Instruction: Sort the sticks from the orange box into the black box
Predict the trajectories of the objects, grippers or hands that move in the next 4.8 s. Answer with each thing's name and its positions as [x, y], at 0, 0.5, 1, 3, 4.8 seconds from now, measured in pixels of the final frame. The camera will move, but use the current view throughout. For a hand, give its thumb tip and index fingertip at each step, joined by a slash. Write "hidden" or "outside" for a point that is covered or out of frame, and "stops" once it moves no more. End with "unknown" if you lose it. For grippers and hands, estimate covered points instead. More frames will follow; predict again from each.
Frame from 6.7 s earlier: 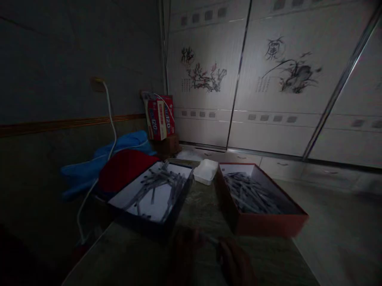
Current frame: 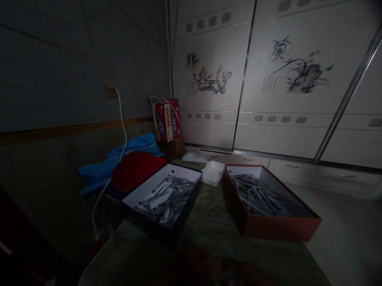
gray pen-like stick: [224, 277] [209, 251] [218, 235] [216, 234] [214, 236]
left hand: [215, 275]/[222, 267] [208, 247]/[213, 253] [204, 231]/[204, 227] [209, 229]/[204, 229] [214, 230]/[215, 231]

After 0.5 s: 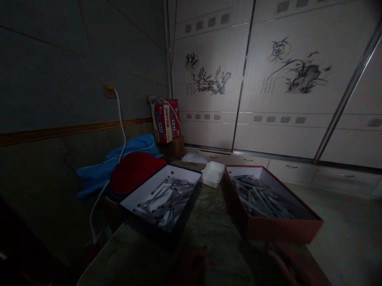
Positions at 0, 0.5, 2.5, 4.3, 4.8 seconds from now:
gray pen-like stick: [209, 256] [218, 238] [216, 237] [214, 240] [213, 243]
left hand: [208, 251]/[213, 257] [204, 234]/[204, 230] [209, 232]/[204, 232] [214, 234]/[215, 234] [214, 233]/[215, 239]

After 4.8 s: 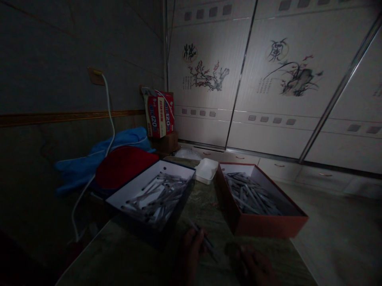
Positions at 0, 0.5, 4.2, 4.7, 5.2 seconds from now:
left hand: [206, 231]/[206, 237] [211, 238]/[214, 240] unknown
right hand: [238, 246]/[234, 260] [241, 219]/[239, 228] unknown

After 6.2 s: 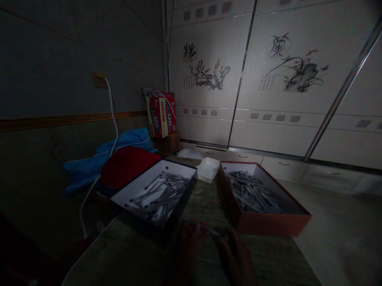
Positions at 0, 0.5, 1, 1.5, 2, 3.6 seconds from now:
left hand: [198, 227]/[195, 225] [201, 225]/[198, 225] [199, 226]/[196, 225] [199, 226]/[196, 226] [199, 227]/[196, 226] [207, 229]/[205, 232]
right hand: [221, 238]/[218, 237] [223, 237]/[219, 243] [222, 238]/[218, 238] [223, 237]/[219, 245] [222, 238]/[218, 241] [228, 243]/[228, 240]

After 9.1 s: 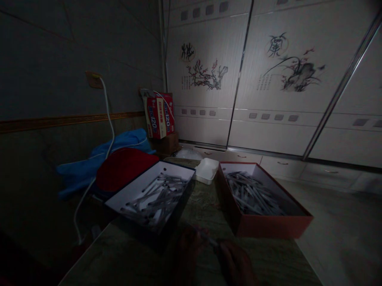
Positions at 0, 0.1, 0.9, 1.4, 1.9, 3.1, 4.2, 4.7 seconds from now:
left hand: [200, 233]/[199, 231] [201, 232]/[199, 230] [202, 230]/[199, 232] [202, 231]/[200, 233] [202, 231]/[198, 232] [198, 231]/[195, 230] [199, 230]/[196, 229] [210, 240]/[208, 239]
right hand: [224, 252]/[217, 250] [223, 249]/[217, 252] [223, 248]/[218, 246] [224, 246]/[219, 246] [224, 249]/[219, 246] [227, 242]/[221, 245] [260, 263]/[256, 259] [219, 243]/[213, 244]

